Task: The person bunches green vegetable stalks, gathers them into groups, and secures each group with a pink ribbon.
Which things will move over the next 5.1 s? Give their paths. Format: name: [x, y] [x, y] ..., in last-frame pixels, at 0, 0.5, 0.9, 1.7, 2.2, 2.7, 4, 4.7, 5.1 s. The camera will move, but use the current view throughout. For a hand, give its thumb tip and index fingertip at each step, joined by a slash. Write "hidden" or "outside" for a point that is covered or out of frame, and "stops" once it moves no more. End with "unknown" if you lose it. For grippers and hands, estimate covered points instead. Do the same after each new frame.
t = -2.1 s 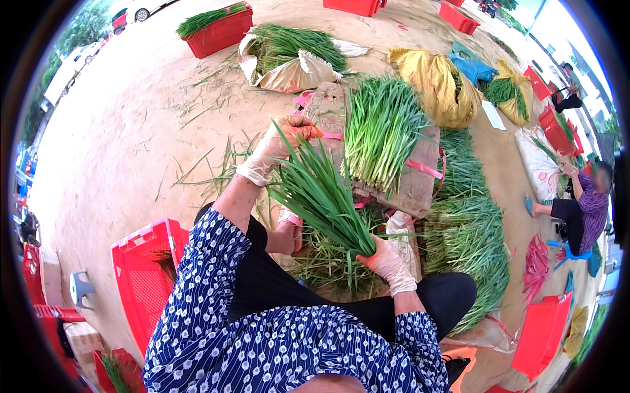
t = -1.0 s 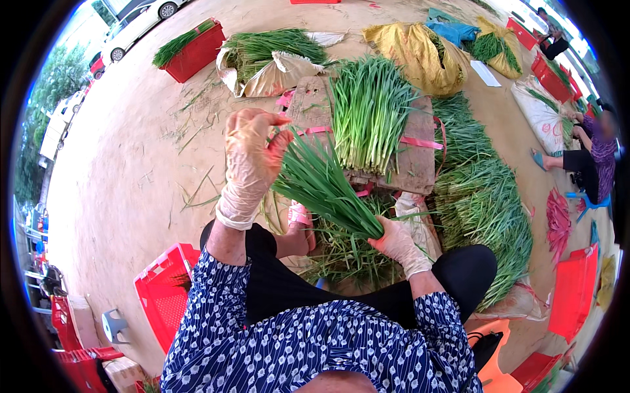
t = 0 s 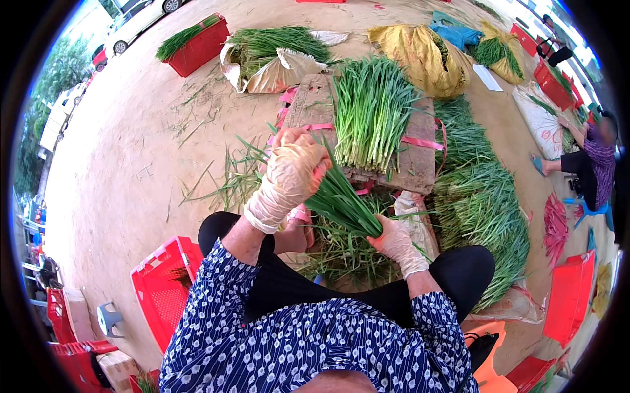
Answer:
bunch of green vegetable stalks: [342, 203] [344, 195] [344, 190] [346, 188] [349, 188] [355, 189] [365, 181] [367, 182] [370, 184]
left hand: [326, 164]/[325, 157] [322, 179]/[314, 173] [296, 150]/[292, 155] [250, 134]/[255, 122] [245, 139]/[251, 136] [241, 126]/[235, 118] [282, 138]/[290, 117] [278, 121]/[284, 120] [299, 155]/[303, 154]
right hand: [368, 237]/[373, 215] [370, 234]/[377, 212] [369, 235]/[377, 214] [372, 238]/[376, 216] [373, 238]/[375, 221] [374, 238]/[376, 225] [380, 242]/[375, 224] stops

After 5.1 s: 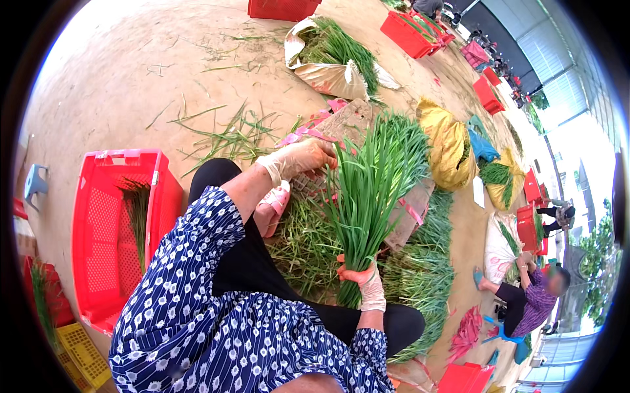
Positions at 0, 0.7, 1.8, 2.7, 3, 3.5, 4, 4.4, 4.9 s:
left hand: [329, 161]/[332, 161] [341, 151]/[348, 151] [318, 112]/[323, 124] [342, 135]/[348, 124] [360, 170]/[375, 155] [318, 93]/[324, 96] [336, 109]/[341, 116] [349, 162]/[353, 162] [314, 93]/[322, 113]

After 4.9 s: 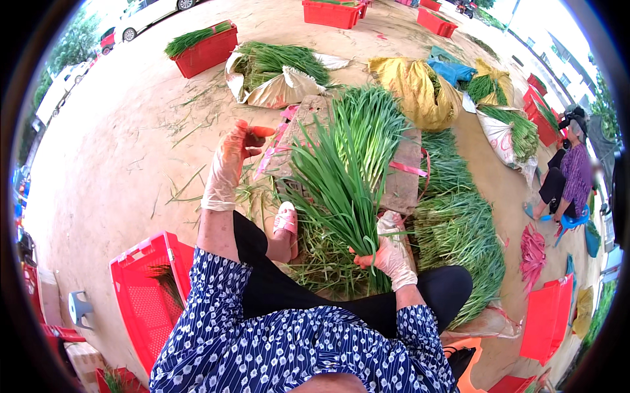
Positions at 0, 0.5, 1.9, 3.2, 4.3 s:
bunch of green vegetable stalks: [350, 204] [348, 209] [391, 191] [381, 200] [369, 204]
left hand: [245, 122]/[265, 133] [280, 134]/[284, 135] [311, 188]/[303, 177] [252, 91]/[265, 109] [322, 138]/[318, 137]
right hand: [356, 261]/[354, 243] [354, 257]/[355, 242] [368, 246]/[369, 225] [369, 263]/[366, 249] [365, 265]/[364, 244]

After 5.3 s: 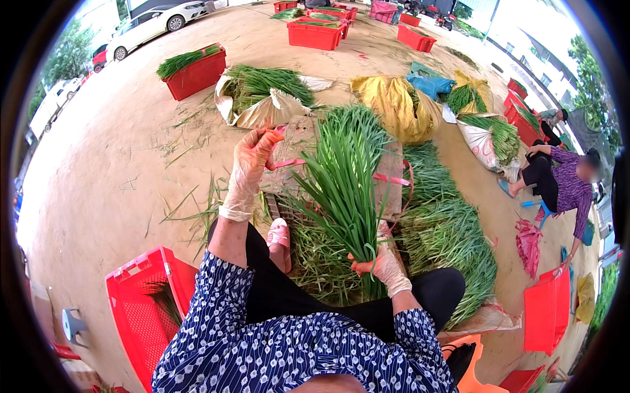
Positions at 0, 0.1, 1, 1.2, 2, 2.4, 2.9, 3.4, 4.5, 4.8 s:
bunch of green vegetable stalks: [353, 214] [353, 214] [359, 215] [362, 210] [340, 206] [349, 194] [340, 193] [364, 205] [355, 211] [350, 213]
left hand: [273, 136]/[279, 141] [299, 145]/[299, 143] [302, 204]/[298, 192] [288, 173]/[290, 181] [343, 182]/[343, 174] [315, 198]/[314, 217] [353, 226]/[355, 220] [362, 225]/[367, 221] [355, 120]/[358, 129] [351, 144]/[349, 139]
right hand: [355, 268]/[352, 249] [355, 268]/[352, 249] [355, 262]/[356, 240] [354, 260]/[355, 241] [354, 249]/[361, 237] [354, 245]/[363, 234] [329, 258]/[365, 221] [336, 253]/[344, 231] [341, 259]/[342, 250] [339, 261]/[340, 253]

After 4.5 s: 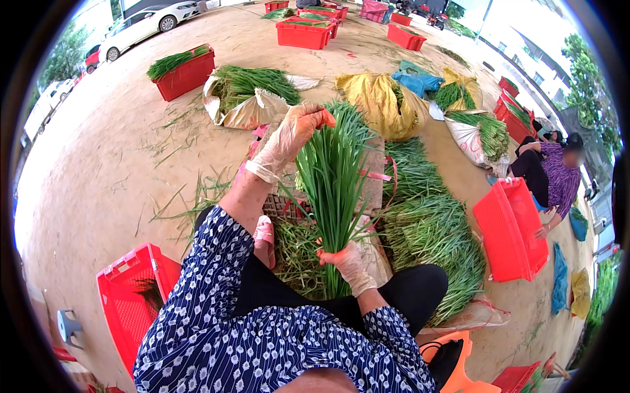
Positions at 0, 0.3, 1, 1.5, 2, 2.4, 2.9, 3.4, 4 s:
bunch of green vegetable stalks: [334, 206] [329, 208] [328, 204] [350, 196] [344, 190] [333, 195] [328, 201] [322, 200] [327, 205]
left hand: [329, 116]/[332, 125] [328, 140]/[325, 135] [307, 122]/[315, 117] [278, 159]/[265, 144] [333, 100]/[345, 88] [310, 89]/[319, 98] [317, 137]/[321, 141] [303, 134]/[294, 139] [312, 154]/[317, 152]
right hand: [321, 254]/[322, 244] [319, 256]/[320, 248] [322, 262]/[324, 251] [324, 244]/[328, 231] [327, 241]/[330, 233] [323, 246]/[328, 233] [324, 246]/[332, 232] [328, 244]/[336, 233] [327, 245]/[336, 236]

